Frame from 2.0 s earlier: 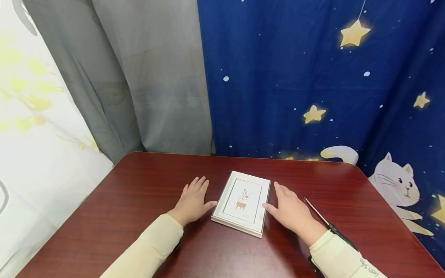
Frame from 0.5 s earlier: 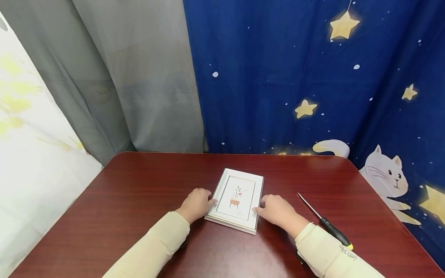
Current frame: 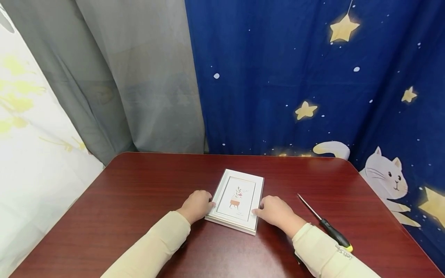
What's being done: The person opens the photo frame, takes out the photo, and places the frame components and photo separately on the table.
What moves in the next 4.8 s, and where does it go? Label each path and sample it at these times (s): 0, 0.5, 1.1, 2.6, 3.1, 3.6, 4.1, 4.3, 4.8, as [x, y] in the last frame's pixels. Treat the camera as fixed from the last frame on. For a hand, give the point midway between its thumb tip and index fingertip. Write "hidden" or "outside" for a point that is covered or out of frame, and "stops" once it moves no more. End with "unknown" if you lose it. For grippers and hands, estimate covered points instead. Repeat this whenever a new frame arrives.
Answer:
white photo frame: [236, 201] [236, 200] [236, 203] [239, 206] [239, 206] [241, 208] stops
left hand: [209, 204] [207, 207] [208, 210] [212, 208] [212, 210] [213, 215] stops
right hand: [254, 215] [254, 216] [257, 218] [260, 215] [260, 216] [263, 216] stops

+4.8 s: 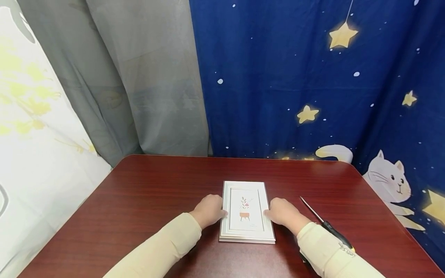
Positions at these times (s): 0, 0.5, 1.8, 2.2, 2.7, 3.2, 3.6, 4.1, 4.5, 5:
white photo frame: [245, 211] [245, 210] [245, 208] [244, 208] [244, 205] [243, 203] [246, 203] stops
left hand: [218, 216] [220, 212] [218, 218] [218, 217] [225, 218] [226, 219] [230, 220] [235, 221] [242, 213] [244, 208]
right hand: [266, 215] [267, 213] [264, 212] [261, 211] [259, 208] [257, 202] [258, 201] [259, 199] [258, 197] [258, 192]

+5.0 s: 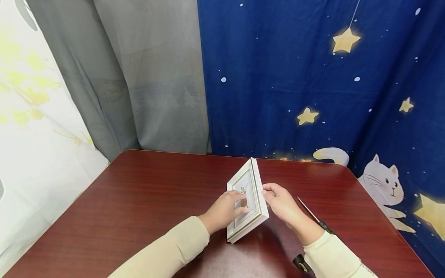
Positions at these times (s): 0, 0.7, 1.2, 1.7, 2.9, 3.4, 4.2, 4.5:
white photo frame: [248, 201] [252, 200] [256, 200] [259, 201] [256, 202] [255, 202] [250, 202] [247, 203]
left hand: [244, 207] [247, 203] [252, 204] [256, 204] [253, 184] [252, 185] [242, 187] [238, 186]
right hand: [258, 191] [260, 189] [261, 188] [263, 187] [259, 188] [261, 192] [260, 201] [258, 205]

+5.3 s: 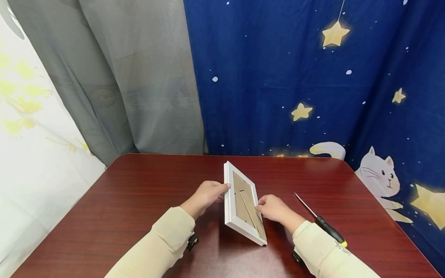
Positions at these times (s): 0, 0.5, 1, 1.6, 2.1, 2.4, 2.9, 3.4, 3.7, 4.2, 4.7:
left hand: [225, 190] [222, 192] [218, 194] [215, 199] [214, 203] stops

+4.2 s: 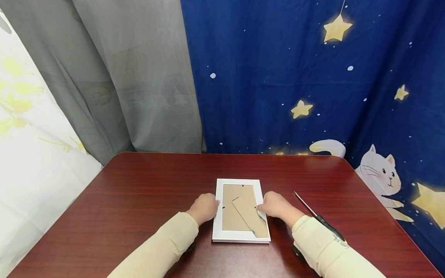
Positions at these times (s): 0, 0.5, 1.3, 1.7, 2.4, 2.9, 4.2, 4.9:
left hand: [212, 204] [212, 203] [213, 202] [213, 202] [213, 201] [212, 201] [216, 190] [223, 195]
right hand: [259, 209] [259, 208] [257, 206] [257, 207] [257, 206] [257, 205] [267, 193] [279, 198]

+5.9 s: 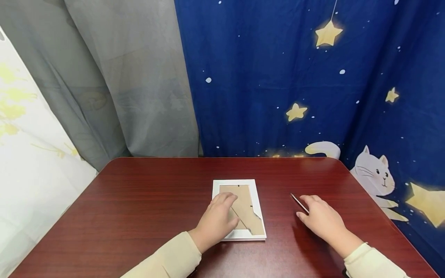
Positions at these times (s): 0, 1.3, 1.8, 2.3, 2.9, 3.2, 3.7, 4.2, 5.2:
black and yellow screwdriver: [306, 210] [306, 210] [320, 223] [320, 223] [319, 223] [319, 222] [308, 221] [291, 222] [264, 227]
left hand: [232, 208] [247, 219] [247, 219] [246, 218] [245, 218] [244, 217] [245, 217] [248, 219] [244, 217]
right hand: [296, 207] [316, 227] [316, 228] [317, 228] [318, 228] [317, 228] [308, 226] [288, 225] [261, 232]

